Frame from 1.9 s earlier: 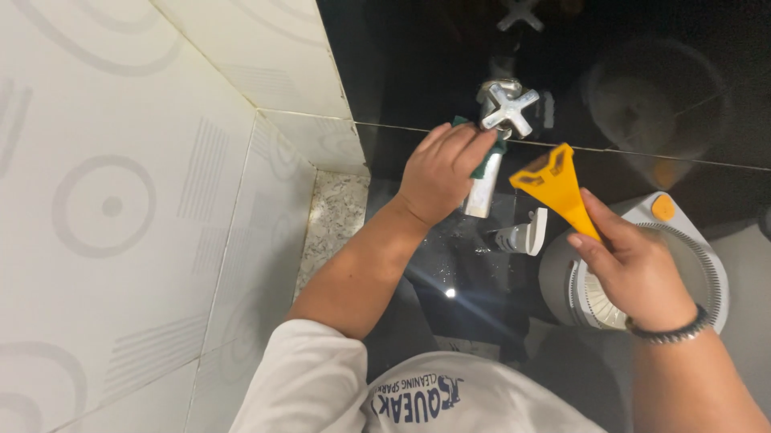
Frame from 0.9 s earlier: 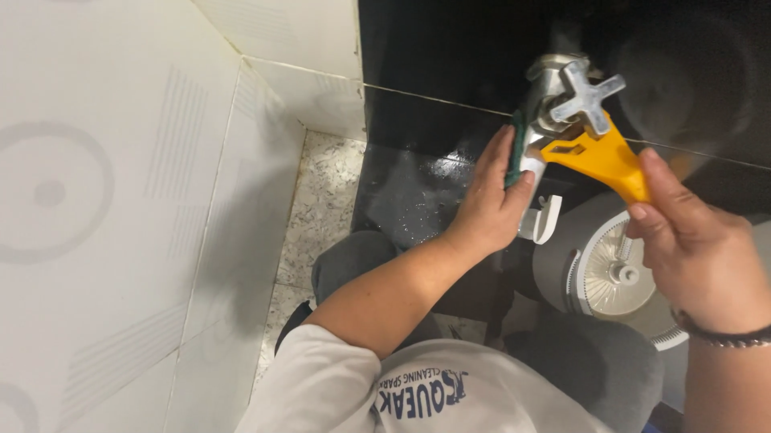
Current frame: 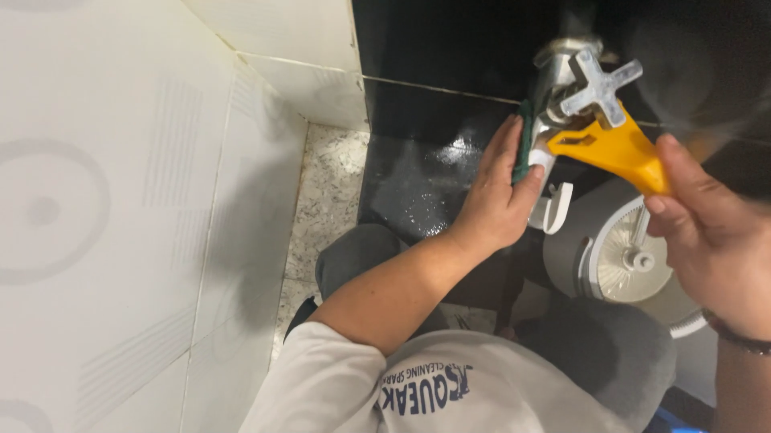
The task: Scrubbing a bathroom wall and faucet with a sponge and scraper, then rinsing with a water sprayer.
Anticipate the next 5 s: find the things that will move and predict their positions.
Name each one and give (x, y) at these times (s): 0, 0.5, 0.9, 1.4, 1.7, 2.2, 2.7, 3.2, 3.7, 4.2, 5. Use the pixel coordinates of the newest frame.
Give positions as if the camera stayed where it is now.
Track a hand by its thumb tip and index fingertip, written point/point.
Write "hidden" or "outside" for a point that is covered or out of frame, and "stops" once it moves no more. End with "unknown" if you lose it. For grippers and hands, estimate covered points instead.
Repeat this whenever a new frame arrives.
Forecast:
green scouring sponge: (524, 142) (524, 148) (524, 150) (524, 148) (522, 148) (512, 155) (525, 161) (523, 158) (533, 160) (534, 153) (539, 138)
yellow scraper: (619, 152) (628, 169) (607, 169) (627, 147) (638, 135) (689, 110) (591, 193) (571, 195) (597, 203) (614, 184) (588, 185)
left hand: (539, 174)/(518, 121) (539, 176)/(519, 122) (539, 182)/(518, 125) (540, 171)/(521, 120) (541, 167)/(521, 114) (536, 172)/(516, 120) (542, 178)/(522, 128) (538, 192)/(517, 132) (549, 191)/(524, 132) (556, 182)/(529, 121) (550, 182)/(530, 121)
right hand: (648, 198)/(671, 150) (653, 230)/(677, 171) (621, 234)/(642, 170) (650, 204)/(661, 145) (682, 191)/(669, 131) (722, 170)/(720, 121) (583, 242)/(592, 201) (557, 236)/(574, 198) (606, 251)/(626, 192) (619, 223)/(639, 159) (584, 219)/(623, 164)

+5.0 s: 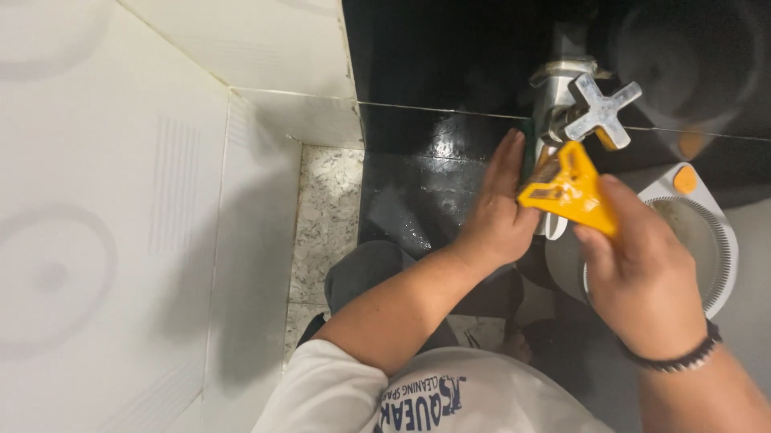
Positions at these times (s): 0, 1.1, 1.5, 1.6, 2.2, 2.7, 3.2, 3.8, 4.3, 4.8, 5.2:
green scouring sponge: (529, 150) hidden hidden hidden (520, 138) (522, 134) hidden hidden (514, 123) (494, 117) (481, 114)
yellow scraper: (578, 197) (545, 178) (543, 174) (524, 165) (544, 195) (547, 191) (541, 180) (526, 179) (658, 264) (694, 263) (704, 268)
left hand: (543, 191)/(518, 134) (531, 203)/(523, 132) (536, 204)/(536, 140) (538, 201)/(533, 142) (538, 196)/(531, 146) (533, 190)/(525, 144) (528, 189)/(520, 144) (530, 192)/(520, 143) (520, 140)/(520, 107) (514, 104)/(504, 92) (475, 87)/(469, 98)
right hand: (577, 229)/(609, 177) (525, 194)/(542, 177) (521, 188)/(540, 173) (508, 200)/(525, 180) (544, 230)/(559, 160) (550, 227)/(564, 154) (540, 219)/(557, 149) (523, 219)/(549, 146) (648, 304)/(677, 239) (682, 299)/(712, 235) (692, 302)/(727, 234)

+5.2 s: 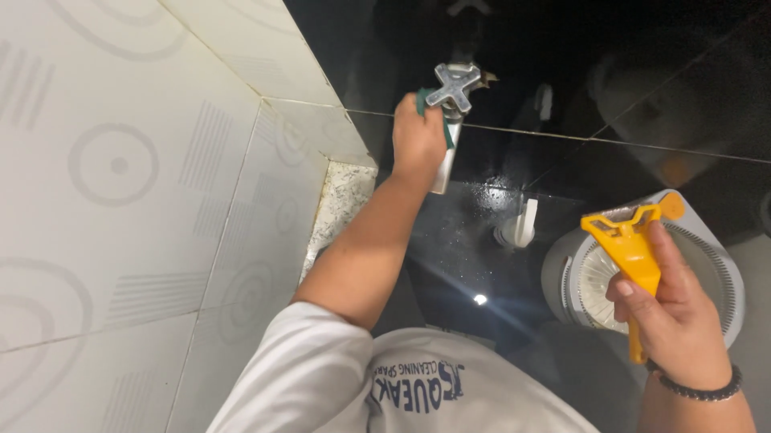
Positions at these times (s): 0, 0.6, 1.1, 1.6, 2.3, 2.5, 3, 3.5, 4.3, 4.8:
green scouring sponge: (441, 118) (439, 105) (420, 68) (438, 85) (456, 126) (451, 139) (455, 131) (464, 133) (473, 135) (494, 130)
yellow scraper: (632, 253) (628, 242) (623, 244) (632, 256) (614, 249) (622, 252) (638, 260) (639, 261) (631, 261) (623, 259)
left hand: (432, 95)/(433, 107) (431, 90)/(432, 91) (426, 63)/(425, 71) (448, 88)/(450, 94) (459, 118)/(452, 113) (457, 142)/(446, 131) (449, 147)/(469, 108) (465, 159)/(466, 114) (464, 151)/(478, 127) (472, 147)/(487, 110)
right hand: (622, 284)/(652, 222) (616, 283)/(644, 219) (612, 283)/(639, 218) (623, 292)/(651, 234) (605, 288)/(628, 227) (612, 288)/(636, 227) (628, 295)/(656, 238) (630, 295)/(653, 240) (620, 294)/(643, 240) (613, 294)/(635, 238)

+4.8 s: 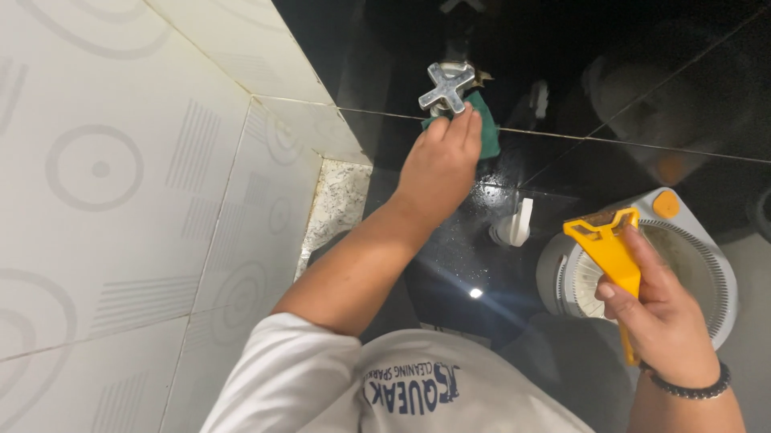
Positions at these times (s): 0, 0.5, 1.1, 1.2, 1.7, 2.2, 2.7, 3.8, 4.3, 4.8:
green scouring sponge: (482, 130) (471, 127) (449, 142) (420, 139) (491, 112) (495, 85) (483, 114) (495, 104) (457, 163) (467, 117)
yellow scraper: (612, 256) (617, 257) (613, 255) (619, 254) (609, 257) (610, 258) (602, 260) (595, 256) (611, 262) (605, 260)
left hand: (460, 147)/(474, 110) (446, 139)/(459, 105) (426, 154)/(441, 121) (401, 160)/(417, 127) (480, 139)/(493, 107) (490, 137)/(512, 109) (465, 140)/(489, 108) (478, 136)/(508, 105) (428, 200)/(458, 168) (450, 132)/(444, 94)
right hand: (603, 292)/(623, 235) (607, 294)/(629, 238) (605, 294)/(626, 235) (608, 294)/(630, 236) (602, 295)/(619, 236) (602, 295)/(620, 240) (597, 296)/(614, 241) (589, 294)/(604, 239) (602, 296)/(621, 242) (596, 293)/(612, 238)

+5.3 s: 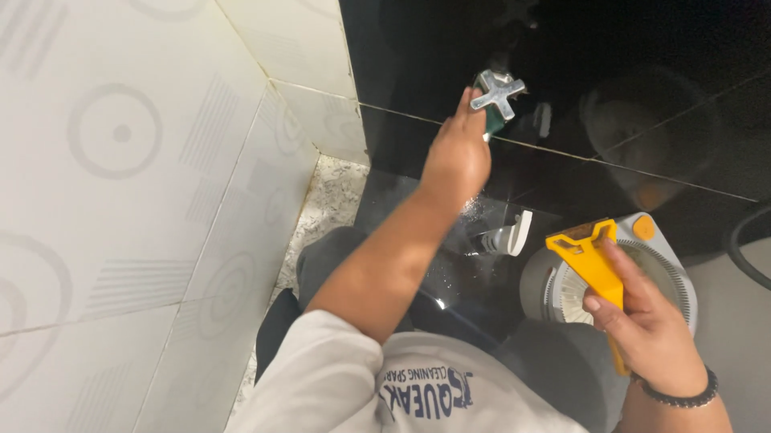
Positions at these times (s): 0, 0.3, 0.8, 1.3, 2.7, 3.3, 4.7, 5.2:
green scouring sponge: (492, 118) (483, 117) (486, 120) (481, 139) hidden (491, 94) (473, 84) (469, 69)
yellow scraper: (595, 267) (580, 264) (578, 263) (602, 270) (611, 266) (623, 270) (646, 286) (655, 279)
left hand: (474, 133)/(477, 90) (472, 139)/(480, 95) (483, 152)/(490, 88) (484, 180)/(502, 139) (477, 170)/(506, 128) (446, 172)/(476, 139) (455, 147)/(476, 112) (454, 143)/(468, 114)
right hand: (590, 303)/(602, 249) (580, 301)/(592, 246) (576, 299)/(584, 248) (596, 300)/(606, 250) (607, 298)/(617, 247) (615, 303)/(629, 251) (639, 313)/(657, 264) (646, 311)/(660, 264)

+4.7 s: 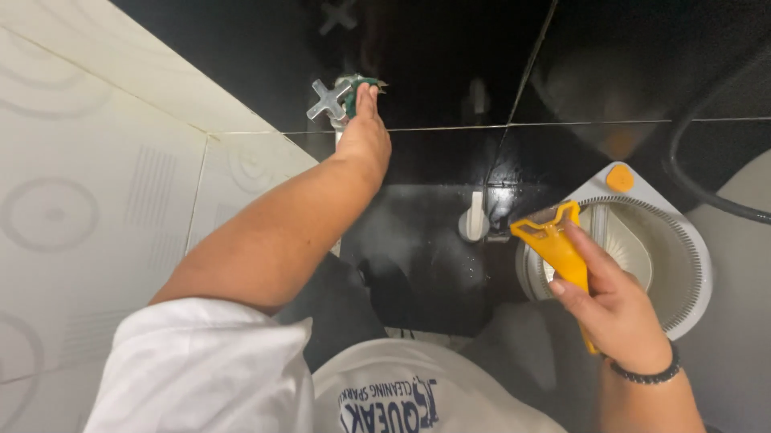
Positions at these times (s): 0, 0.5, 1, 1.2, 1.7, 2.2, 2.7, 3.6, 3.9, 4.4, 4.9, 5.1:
green scouring sponge: (357, 94) (347, 83) (346, 89) (340, 78) (354, 78) (340, 79) (343, 71) (317, 96) (361, 85) (339, 89) (338, 93) (327, 92)
yellow scraper: (559, 250) (573, 240) (566, 238) (560, 241) (561, 244) (556, 243) (543, 251) (503, 240) (489, 239) (452, 232) (455, 233) (463, 231)
left hand: (360, 157)/(372, 118) (356, 155)/(366, 122) (363, 143)/(371, 109) (359, 137)/(366, 90) (365, 117)/(379, 85) (359, 115)/(369, 79) (362, 122)/(372, 92) (310, 128)/(314, 95) (347, 115)/(369, 96) (324, 119)/(354, 86) (323, 133)/(352, 102) (314, 137)/(341, 102)
right hand: (554, 281)/(568, 224) (568, 275)/(579, 222) (563, 274)/(571, 223) (557, 275)/(568, 223) (557, 277)/(568, 223) (552, 277)/(564, 223) (542, 282)/(551, 229) (499, 271)/(510, 221) (481, 270)/(495, 222) (452, 264)/(459, 213) (449, 266)/(459, 214) (456, 263)/(466, 213)

